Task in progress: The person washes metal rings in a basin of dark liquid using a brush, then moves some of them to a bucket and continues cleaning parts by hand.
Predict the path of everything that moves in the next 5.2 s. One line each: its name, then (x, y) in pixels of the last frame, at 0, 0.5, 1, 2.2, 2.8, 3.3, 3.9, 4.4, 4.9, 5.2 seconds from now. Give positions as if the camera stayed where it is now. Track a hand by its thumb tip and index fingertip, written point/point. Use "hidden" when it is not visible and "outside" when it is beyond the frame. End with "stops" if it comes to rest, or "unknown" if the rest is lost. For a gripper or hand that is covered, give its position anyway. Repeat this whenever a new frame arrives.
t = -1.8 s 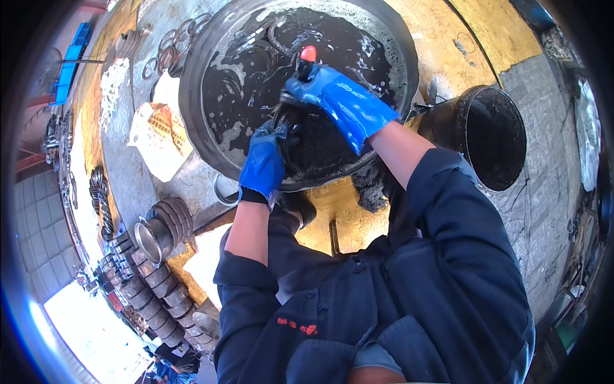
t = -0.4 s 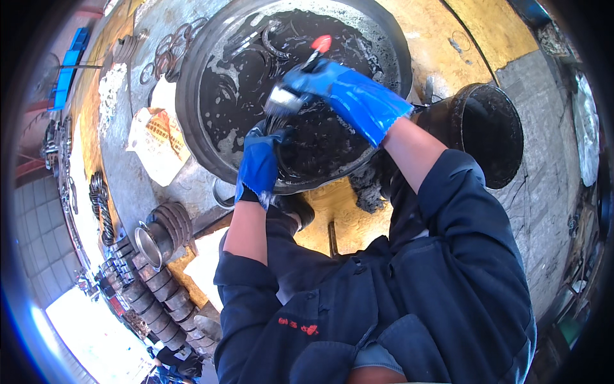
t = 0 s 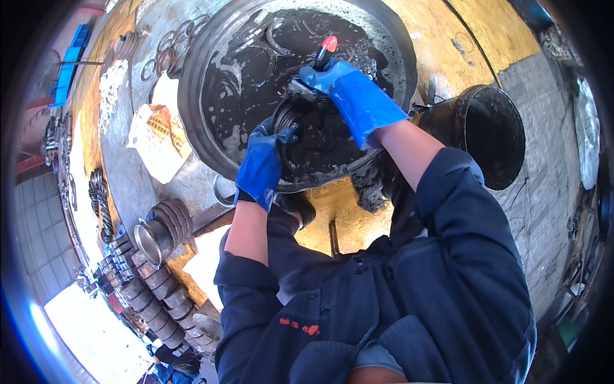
brush with red-tipped black handle: (314, 72) (332, 70) (349, 53) (335, 65) (305, 72) (304, 78) (339, 58) (334, 58) (313, 69) (319, 76)
bunch of metal rings: (291, 123) (300, 122) (303, 116) (308, 122) (289, 130) (289, 133) (306, 123) (302, 121) (288, 126) (298, 124)
left hand: (291, 127)/(291, 115) (304, 125)/(306, 121) (303, 113)/(308, 109) (314, 125)/(319, 123) (285, 126)/(290, 117) (290, 128)/(293, 120) (313, 125)/(315, 124) (299, 119)/(304, 112) (287, 128)/(291, 117) (293, 125)/(295, 114)
right hand: (298, 75)/(301, 77) (318, 73)/(327, 75) (339, 50)/(342, 54) (324, 65)/(333, 65) (296, 73)/(296, 75) (290, 80)/(290, 82) (326, 56)/(335, 60) (319, 56)/(322, 60) (299, 72)/(300, 73) (306, 81)/(312, 80)

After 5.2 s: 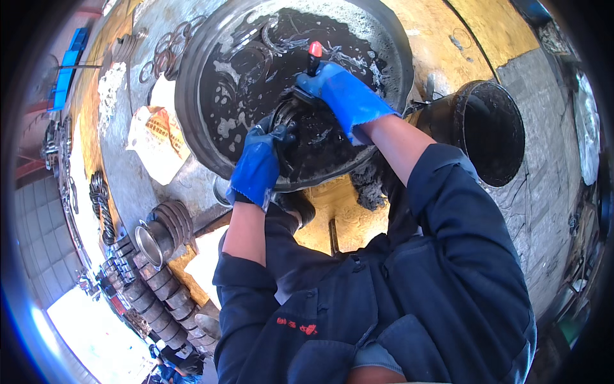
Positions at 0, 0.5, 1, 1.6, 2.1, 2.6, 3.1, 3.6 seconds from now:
brush with red-tipped black handle: (310, 77) (347, 45) (297, 80) (311, 74) (348, 46) (295, 78) (297, 79) (341, 48)
bunch of metal rings: (290, 125) (300, 94) (280, 128) (288, 122) (298, 91) (281, 128) (281, 130) (294, 104)
left hand: (285, 126)/(287, 115) (307, 113)/(306, 103) (278, 126)/(283, 120) (278, 124)/(285, 117) (304, 112)/(305, 104) (278, 125)/(284, 118) (280, 128)/(284, 119) (305, 109)/(306, 100)
right hand: (298, 82)/(304, 80) (334, 41)/(339, 43) (285, 89)/(285, 90) (296, 78)/(302, 78) (336, 42)/(343, 45) (283, 85)/(285, 84) (283, 83)/(288, 86) (328, 43)/(336, 49)

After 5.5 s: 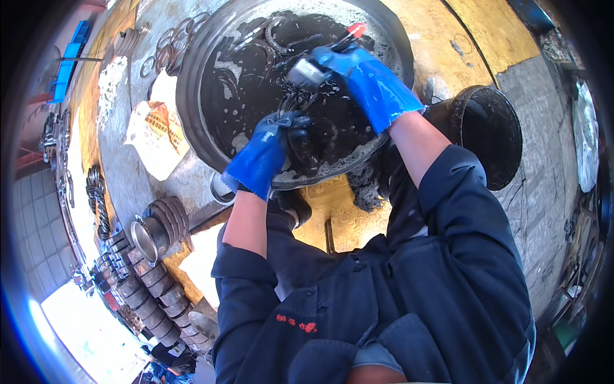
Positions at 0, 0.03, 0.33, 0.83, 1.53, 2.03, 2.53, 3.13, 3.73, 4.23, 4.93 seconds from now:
brush with red-tipped black handle: (324, 59) (312, 63) (306, 77) (320, 72) (302, 77) (303, 110) (361, 106) (364, 109) (369, 110) (363, 110) (360, 110)
bunch of metal rings: (296, 128) (290, 129) (288, 124) (296, 124) (265, 100) (262, 108) (298, 115) (294, 105) (313, 125) (315, 136) (290, 112)
left hand: (290, 113)/(297, 112) (285, 115)/(291, 113) (285, 127)/(287, 117) (296, 125)/(302, 118) (252, 96)/(259, 88) (264, 99)/(273, 93) (303, 106)/(309, 101) (308, 105)/(310, 98) (316, 110)/(325, 108) (302, 108)/(310, 106) (305, 117)/(312, 111)
right hand: (315, 55)/(314, 58) (305, 59)/(301, 63) (293, 79)/(300, 79) (308, 76)/(319, 75) (284, 79)/(286, 62) (292, 123)/(292, 117) (351, 107)/(355, 97) (353, 114)/(357, 104) (359, 113)/(364, 103) (353, 113)/(358, 102) (353, 111)/(357, 102)

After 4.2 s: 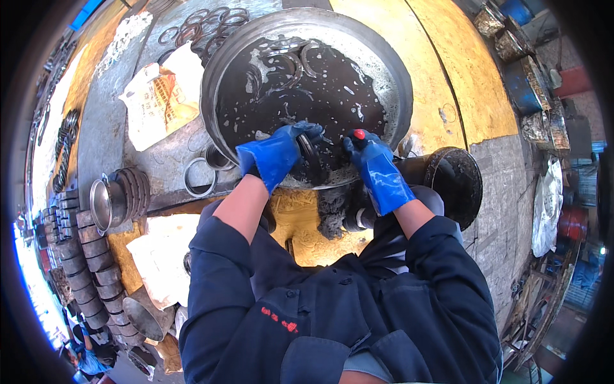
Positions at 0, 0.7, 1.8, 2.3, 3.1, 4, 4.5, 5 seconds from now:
brush with red-tipped black handle: (356, 142) (354, 141) (350, 131) (346, 129) (337, 124) stops
bunch of metal rings: (307, 154) (294, 125) (269, 141) (294, 147) (299, 146) (295, 145) (292, 144) (288, 143)
left hand: (304, 125)/(311, 126) (307, 133)/(313, 131) (261, 115)/(276, 122) (283, 135)/(294, 136) (280, 143)/(291, 141) (275, 139)/(285, 140) (271, 139)/(283, 142) (267, 144)/(278, 141)
right hand: (348, 142)/(353, 134) (348, 141)/(353, 134) (344, 136)/(351, 129) (341, 135)/(348, 129) (336, 131)/(340, 127) stops

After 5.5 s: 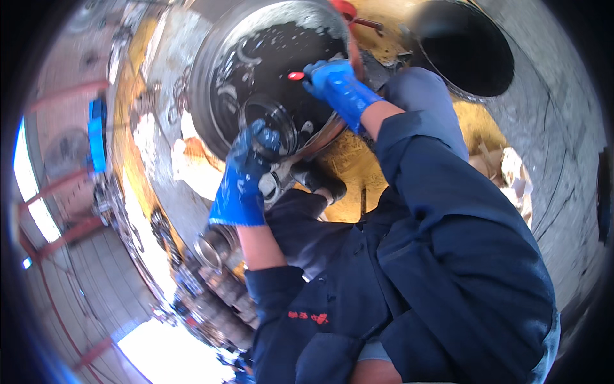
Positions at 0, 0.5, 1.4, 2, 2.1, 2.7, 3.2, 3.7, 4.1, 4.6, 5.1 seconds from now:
brush with red-tipped black handle: (306, 78) (332, 61) (341, 63) (340, 63) (339, 62) (335, 64) (337, 62) (340, 64) (331, 76) (256, 91) (256, 91)
bunch of metal rings: (268, 126) (194, 179) (250, 199) (267, 183) (267, 184) (273, 183) (270, 183) (269, 179) hidden hidden hidden
left hand: (252, 137)/(262, 124) (171, 196)/(177, 181) (254, 195)/(258, 194) (287, 181)/(282, 179) (286, 181)/(280, 179) (287, 179)/(287, 176) (285, 181)/(285, 179) (285, 184)/(284, 181) (225, 199)/(223, 194) (313, 105)/(308, 99) (322, 115)/(317, 109)
right hand: (307, 83)/(313, 77) (322, 73)/(329, 65) (349, 69)/(347, 63) (354, 67)/(353, 59) (352, 67)/(351, 60) (352, 66)/(351, 57) (352, 65)/(349, 58) (349, 72)/(347, 66) (324, 86)/(331, 74) (305, 22)/(309, 22) (455, 56)/(456, 54)

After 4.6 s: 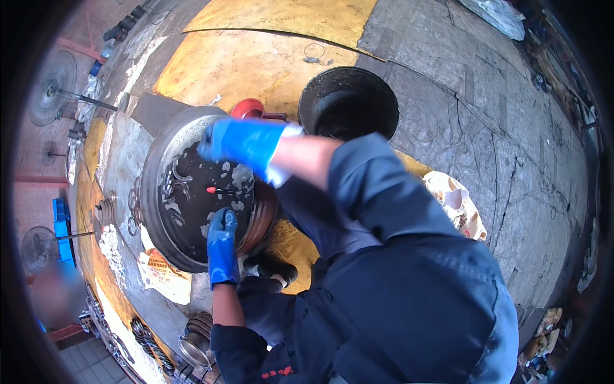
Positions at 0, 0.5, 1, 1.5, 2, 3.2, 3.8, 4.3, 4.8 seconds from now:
thin dark metal ring: hidden hidden hidden hidden (355, 109) (187, 168) (213, 216) (236, 227) (238, 227)
left hand: (232, 215)/(228, 210) (244, 219)/(240, 215) (248, 231)/(243, 225) (247, 232)/(243, 225) (242, 219)/(236, 213) (178, 183)/(191, 173) (214, 221)/(219, 218) (235, 234)/(238, 238) (239, 232)/(242, 234)
right hand: (204, 152)/(208, 147) (341, 119)/(343, 116) (341, 140)/(340, 138) (350, 133)/(354, 133) (354, 109)/(354, 108) (214, 194)/(211, 185) (331, 95)/(332, 99) (348, 113)/(355, 117) (372, 110)/(369, 113)

